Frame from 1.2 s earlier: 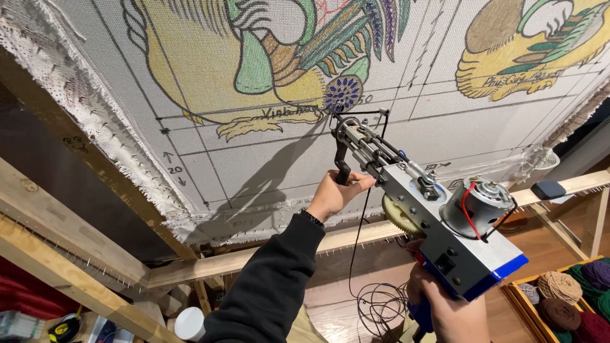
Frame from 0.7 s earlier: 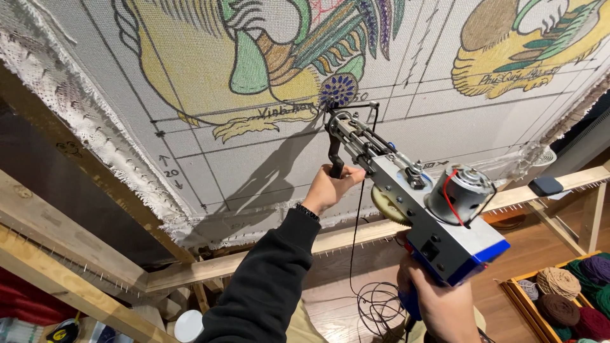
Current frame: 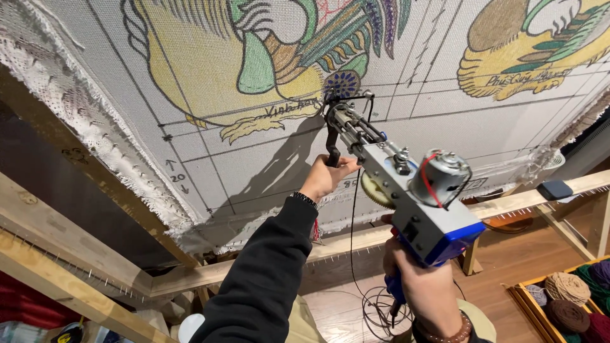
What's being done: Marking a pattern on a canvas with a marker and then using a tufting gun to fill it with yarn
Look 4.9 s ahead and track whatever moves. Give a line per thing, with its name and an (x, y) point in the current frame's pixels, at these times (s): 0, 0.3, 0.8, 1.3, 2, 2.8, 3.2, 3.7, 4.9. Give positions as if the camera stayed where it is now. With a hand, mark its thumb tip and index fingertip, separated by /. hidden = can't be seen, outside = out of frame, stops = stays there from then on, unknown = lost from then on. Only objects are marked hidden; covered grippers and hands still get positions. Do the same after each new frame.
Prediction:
silver and blue tufting gun: (408, 191) (409, 187) (409, 186) (420, 186) (470, 221) (479, 221) (468, 215) (442, 204) (310, 210)
left hand: (357, 163)/(357, 168) (359, 159)/(360, 161) (359, 158)/(359, 161) (362, 157)/(363, 157) (404, 191)/(383, 186) (400, 198)/(403, 198) (392, 201)/(394, 200) (354, 187)/(368, 195) (257, 224)/(275, 227)
right hand: (395, 249)/(399, 236) (391, 240)/(384, 230) (391, 235)/(388, 225) (398, 238)/(398, 228) (461, 275)/(451, 258) (474, 278)/(454, 254) (462, 273)/(447, 253) (460, 245)/(453, 249) (339, 108)/(338, 109)

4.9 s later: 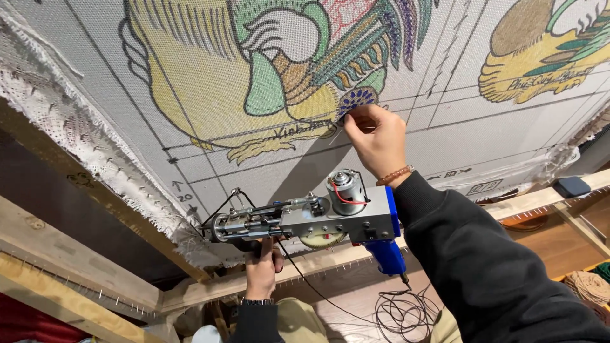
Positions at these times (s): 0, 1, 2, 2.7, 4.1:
silver and blue tufting gun: (319, 221) (319, 245) (311, 247) (316, 249) (316, 253)
left hand: (265, 238)/(284, 240) (268, 251)/(267, 271) (265, 253)/(264, 272) (264, 255)/(269, 267) (271, 258)/(267, 273)

